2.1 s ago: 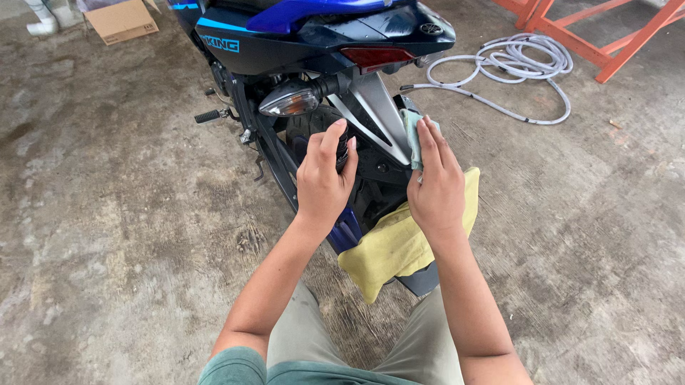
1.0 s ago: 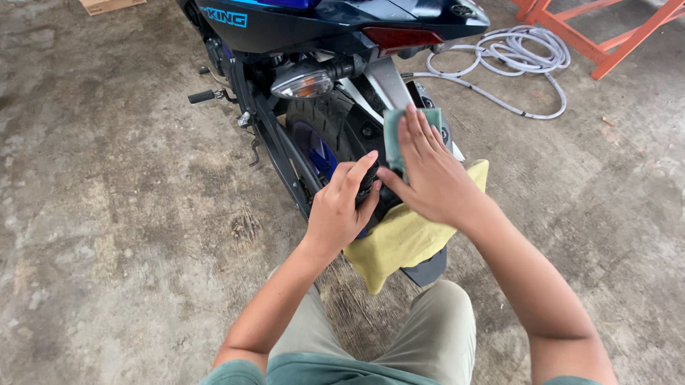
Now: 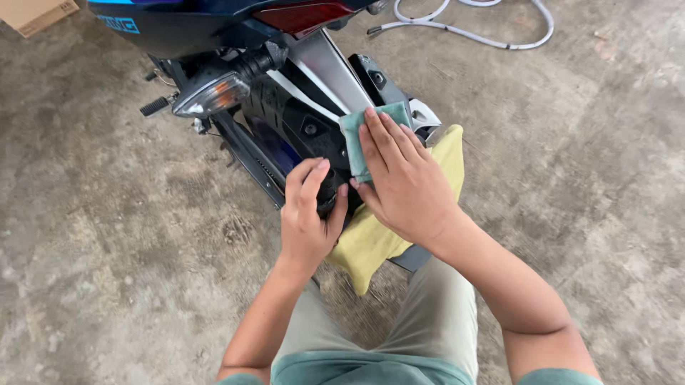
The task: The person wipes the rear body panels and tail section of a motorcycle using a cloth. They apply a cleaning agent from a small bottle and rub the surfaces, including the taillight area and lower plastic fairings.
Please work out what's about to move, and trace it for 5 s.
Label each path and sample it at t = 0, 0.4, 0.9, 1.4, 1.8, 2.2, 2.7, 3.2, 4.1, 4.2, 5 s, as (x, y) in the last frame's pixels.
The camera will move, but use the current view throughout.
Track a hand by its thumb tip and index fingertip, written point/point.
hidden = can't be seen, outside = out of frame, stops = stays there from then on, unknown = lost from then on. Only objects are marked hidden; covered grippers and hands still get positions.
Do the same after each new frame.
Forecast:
folded light green cloth: (369, 137) (356, 117) (346, 114) (364, 107) (345, 108) (319, 77) (341, 73) (363, 139) (322, 101) (299, 97) (357, 116)
small black spray bottle: (325, 195) (323, 196) (313, 185) (317, 189) (319, 186) (320, 194) (318, 191) (316, 194) (290, 212) (296, 205) (314, 193)
left hand: (344, 188)/(322, 165) (339, 189)/(317, 163) (329, 184)/(308, 149) (331, 191)/(313, 157) (333, 188)/(315, 155) (332, 190)/(313, 156) (332, 188)/(314, 153) (329, 190)/(308, 155) (312, 204)/(281, 179) (319, 199)/(287, 175) (334, 193)/(315, 156)
right hand: (360, 187)/(365, 126) (338, 176)/(353, 96) (331, 174)/(341, 96) (348, 158)/(364, 81) (341, 168)/(336, 94) (317, 149)/(310, 86) (332, 119)/(349, 70) (401, 173)/(347, 141) (333, 142)/(306, 94) (314, 142)/(285, 97) (365, 160)/(340, 119)

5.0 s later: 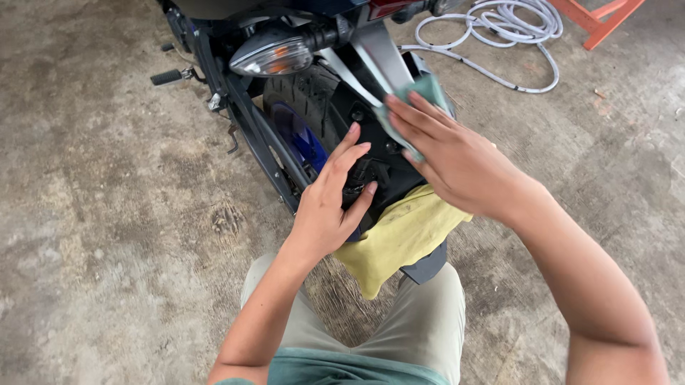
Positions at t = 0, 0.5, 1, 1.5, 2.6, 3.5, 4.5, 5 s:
folded light green cloth: (411, 111) (383, 66) (380, 66) (406, 72) (427, 140) (406, 66) (390, 72) (448, 133)
small black spray bottle: (355, 182) (359, 188) (358, 189) (363, 187) (361, 186) (365, 189) (365, 189) (364, 194)
left hand: (373, 185)/(366, 143) (377, 187)/(370, 147) (376, 189)/(371, 149) (377, 191)/(372, 149) (375, 192)/(371, 150) (379, 191)/(375, 152) (377, 194)/(372, 153) (377, 202)/(373, 161)
right hand: (412, 157)/(392, 112) (373, 115)/(359, 72) (369, 120)/(356, 81) (413, 95)/(411, 51) (433, 180)/(422, 135) (409, 99)/(398, 54) (372, 128)/(362, 89) (461, 161)/(441, 125)

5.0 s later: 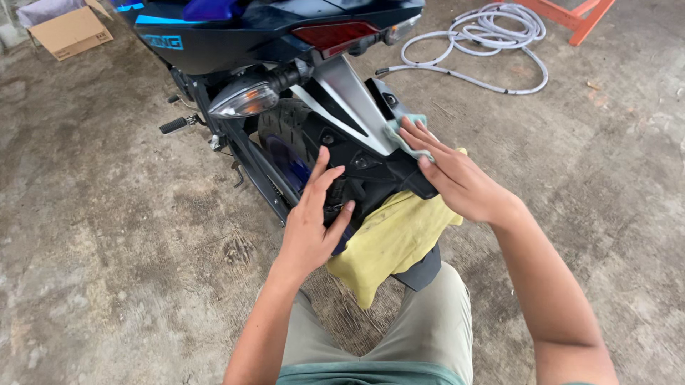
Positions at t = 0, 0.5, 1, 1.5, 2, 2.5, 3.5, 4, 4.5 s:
folded light green cloth: (407, 135) (403, 109) (418, 119) (359, 158) (306, 110) (387, 133) (338, 141) (330, 126) (498, 172)
small black spray bottle: (336, 199) (338, 193) (343, 192) (326, 198) (303, 208) (304, 207) (324, 203) (322, 210) (380, 201)
left hand: (350, 205)/(340, 167) (355, 193)/(344, 157) (356, 187)/(344, 157) (343, 195)/(321, 165) (323, 200)/(298, 169) (324, 200)/(301, 168) (343, 204)/(320, 169) (342, 205)/(320, 172) (398, 205)/(397, 163)
right hand: (420, 159)/(402, 128) (404, 133)/(387, 105) (426, 136)/(416, 110) (360, 195)/(347, 159) (317, 134)/(309, 90) (411, 154)/(389, 109) (357, 169)/(324, 143) (344, 155)/(313, 127) (515, 172)/(508, 156)

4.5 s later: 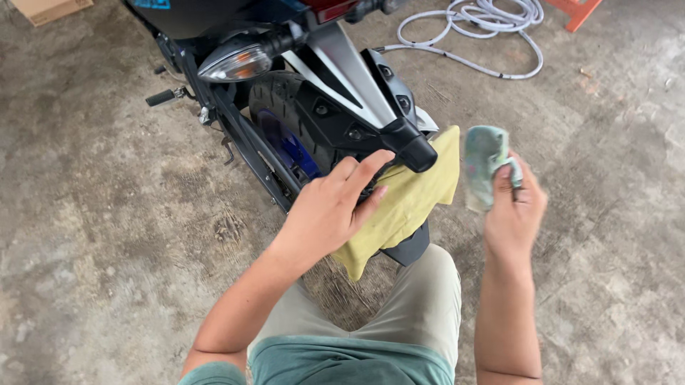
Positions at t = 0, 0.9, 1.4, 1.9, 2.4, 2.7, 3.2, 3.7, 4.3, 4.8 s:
folded light green cloth: (486, 165) (407, 140) (403, 140) (413, 143) (409, 147) (390, 153) (378, 137) (397, 143) (412, 154) (458, 157)
small black spray bottle: (366, 188) (330, 176) (311, 166) (334, 165) (356, 158) (363, 166) (415, 198) (412, 216) (418, 208) (432, 186)
left hand: (384, 193)/(385, 150) (340, 180)/(335, 140) (325, 171)/(316, 131) (348, 170)/(340, 130) (369, 160)/(354, 123) (371, 164)/(358, 129) (422, 191)/(411, 167) (422, 206)/(410, 187) (428, 200)/(420, 179) (440, 180)/(438, 154)
right hand: (502, 164)/(497, 149) (394, 177)/(387, 144) (377, 187)/(371, 153) (397, 181)/(395, 157) (412, 184)/(403, 166) (400, 188)/(393, 172) (384, 161)/(379, 139) (390, 175)/(391, 155) (415, 187)/(413, 170) (467, 148)/(454, 136)

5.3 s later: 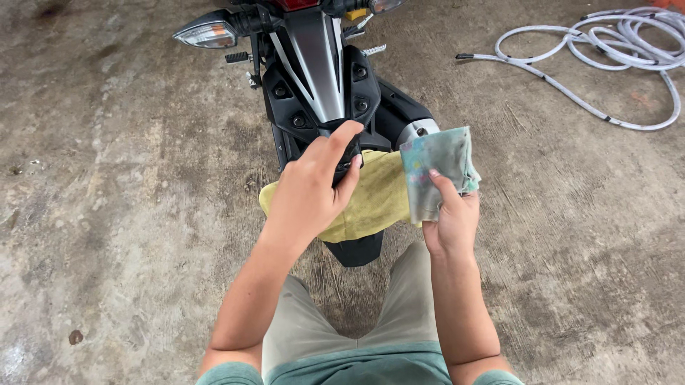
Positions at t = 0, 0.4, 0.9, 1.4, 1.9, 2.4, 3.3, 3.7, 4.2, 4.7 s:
folded light green cloth: (438, 171) (440, 151) (436, 155) (424, 130) (332, 110) (308, 150) (341, 123) (350, 115) (350, 108) (343, 78)
small black spray bottle: (347, 160) (335, 157) (341, 117) (340, 169) (298, 221) (299, 212) (290, 204) (313, 176) (328, 176) (330, 181)
left hand: (358, 160)/(356, 123) (350, 152)/(343, 117) (351, 113)/(349, 73) (350, 165)/(336, 132) (317, 212)/(290, 190) (317, 207)/(291, 180) (312, 199)/(286, 174) (332, 173)/(315, 135) (344, 171)/(332, 139) (346, 176)/(333, 143)
right hand: (434, 173)/(444, 155) (452, 138)/(455, 117) (450, 152)/(452, 130) (421, 138)/(422, 103) (333, 133)/(330, 93) (321, 187)/(300, 156) (348, 141)/(340, 114) (356, 141)/(349, 108) (348, 141)/(349, 104) (345, 105)/(339, 70)

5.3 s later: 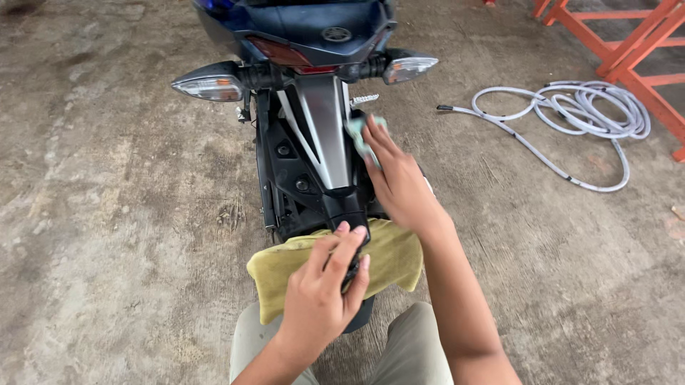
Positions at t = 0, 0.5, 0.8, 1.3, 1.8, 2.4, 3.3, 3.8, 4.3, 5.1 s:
folded light green cloth: (362, 137) (362, 132) (365, 164) (368, 167) (362, 137) (372, 145) (367, 178) (363, 175) (363, 157) (360, 173)
right hand: (370, 160)/(367, 128) (371, 150)/(367, 120) (374, 189)/(370, 156) (375, 192)/(370, 160) (367, 153)/(363, 126) (376, 161)/(369, 142) (372, 209)/(366, 175) (369, 201)/(368, 168) (369, 184)/(365, 153) (365, 204)/(359, 172)

